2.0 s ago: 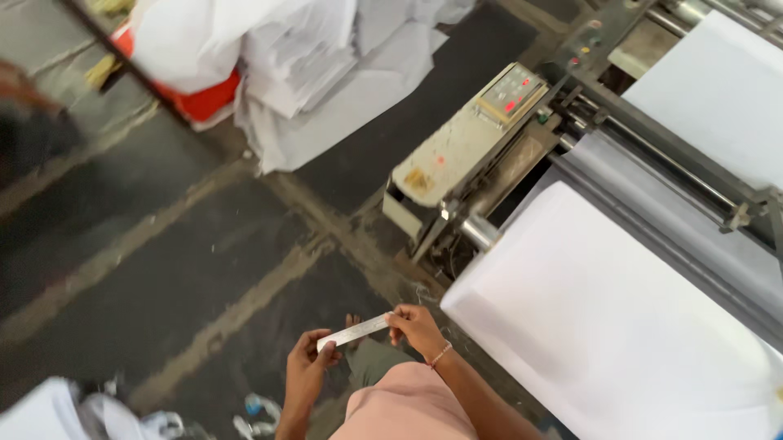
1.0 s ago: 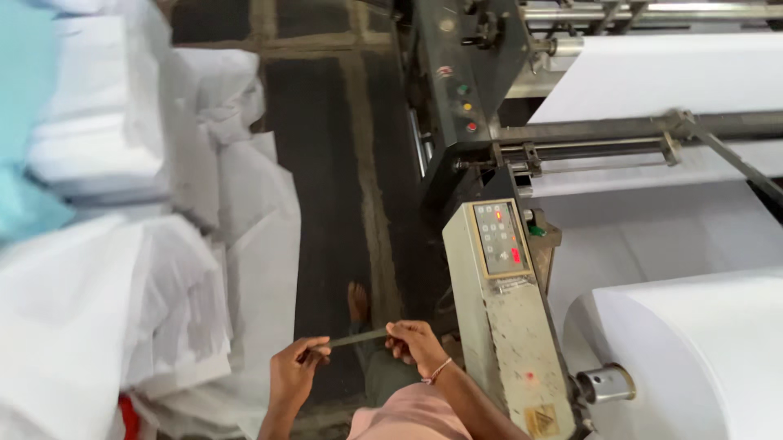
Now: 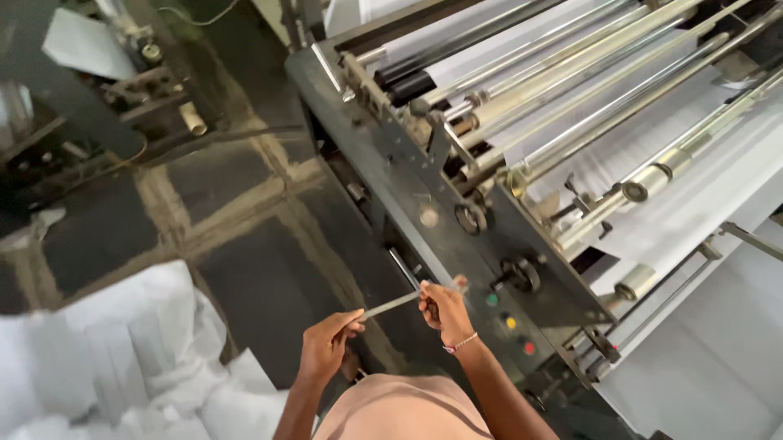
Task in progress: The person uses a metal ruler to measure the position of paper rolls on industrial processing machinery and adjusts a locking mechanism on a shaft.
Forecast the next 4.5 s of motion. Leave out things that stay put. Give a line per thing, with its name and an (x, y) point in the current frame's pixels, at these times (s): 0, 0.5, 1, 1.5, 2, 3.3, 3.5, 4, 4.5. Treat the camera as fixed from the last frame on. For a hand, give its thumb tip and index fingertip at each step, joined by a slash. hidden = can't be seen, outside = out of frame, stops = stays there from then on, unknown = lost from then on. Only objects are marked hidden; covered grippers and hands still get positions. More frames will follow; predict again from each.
metal ruler: (389, 304) (359, 100) (444, 44) (456, 59) (458, 56) (461, 64) stops
left hand: (347, 322)/(359, 306) (347, 110)/(351, 98) (428, 60)/(435, 54) (433, 68)/(442, 69) (435, 66)/(442, 66) (465, 97)/(479, 87) (464, 99)/(478, 87) (462, 103)/(478, 89) (459, 104)/(483, 84)
right hand: (426, 284)/(426, 298) (437, 155)/(439, 150) (484, 100)/(484, 99) (491, 106)/(490, 104) (493, 108)/(492, 109) (372, 192)/(365, 190) (373, 192)/(366, 190) (368, 189)/(361, 188) (364, 190)/(357, 189)

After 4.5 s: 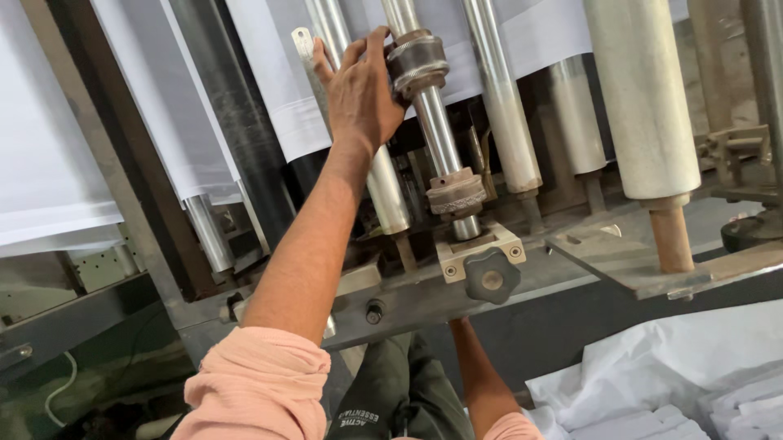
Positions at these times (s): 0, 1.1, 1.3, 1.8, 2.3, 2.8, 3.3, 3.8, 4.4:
left hand: (401, 101)/(382, 28) (399, 86)/(383, 26) (402, 90)/(385, 36) (400, 85)/(389, 40) (383, 82)/(385, 26) (396, 91)/(378, 33) (403, 90)/(392, 41) (399, 90)/(383, 23) (394, 85)/(383, 20)

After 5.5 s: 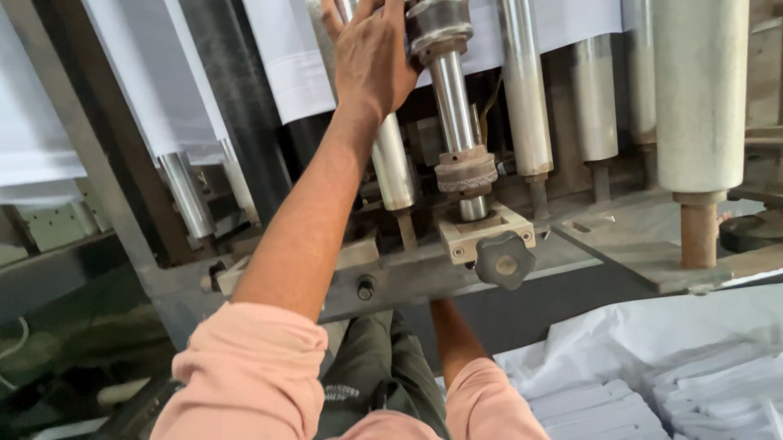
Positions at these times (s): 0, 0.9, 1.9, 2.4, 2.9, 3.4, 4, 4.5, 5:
metal ruler: (321, 29) (317, 31) (342, 373) (448, 390) outside outside outside outside outside
left hand: (411, 54)/outside (343, 138)/(341, 77) (335, 400)/(340, 377) outside/(422, 401) outside outside outside outside outside
right hand: (428, 260)/(419, 267) (586, 347)/(575, 349) outside outside outside outside outside outside outside

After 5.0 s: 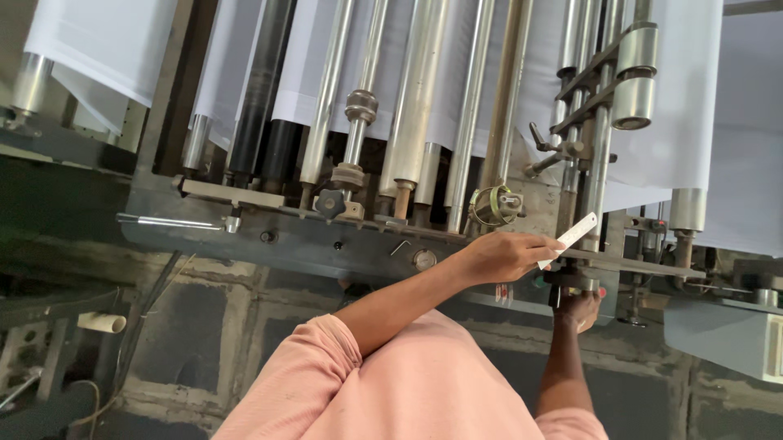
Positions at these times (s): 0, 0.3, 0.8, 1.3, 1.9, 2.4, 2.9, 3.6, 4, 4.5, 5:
metal ruler: (569, 238) (541, 255) (345, 232) (242, 200) (252, 210) (230, 149) (283, 57) (309, 86) (308, 83) (298, 84) hidden
black star knob: (330, 203) (330, 203) (330, 203) (330, 203) (330, 203) (330, 203) (319, 181) (316, 181) (316, 182) (321, 187) (330, 194)
left hand: (537, 261)/(553, 254) (512, 273)/(524, 264) (316, 234)/(322, 231) (220, 210)/(225, 206) (234, 217)/(234, 210) (213, 163)/(216, 154) (280, 92)/(282, 75) (298, 121)/(305, 109) (299, 119)/(304, 107) (293, 116)/(297, 106) (243, 134)/(246, 135)
right hand: (565, 275)/(580, 280) (522, 293)/(508, 300) (367, 262)/(372, 269) (335, 277)/(347, 280) (321, 281)/(324, 287) (307, 269)/(305, 279) (302, 157)/(303, 160) (298, 168)/(298, 170) (301, 165)/(300, 170) (302, 164)/(302, 172) (313, 178)/(310, 184)

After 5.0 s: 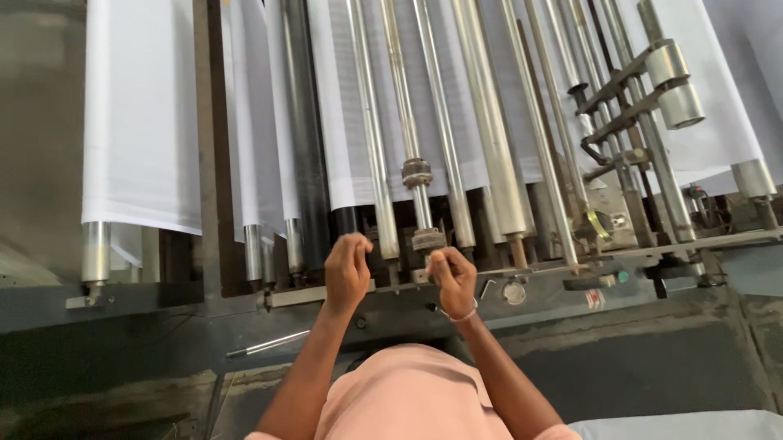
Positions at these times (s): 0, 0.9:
left hand: (363, 238)/(364, 238) (465, 285)/(446, 261)
right hand: (437, 257)/(431, 263) (613, 285)/(620, 279)

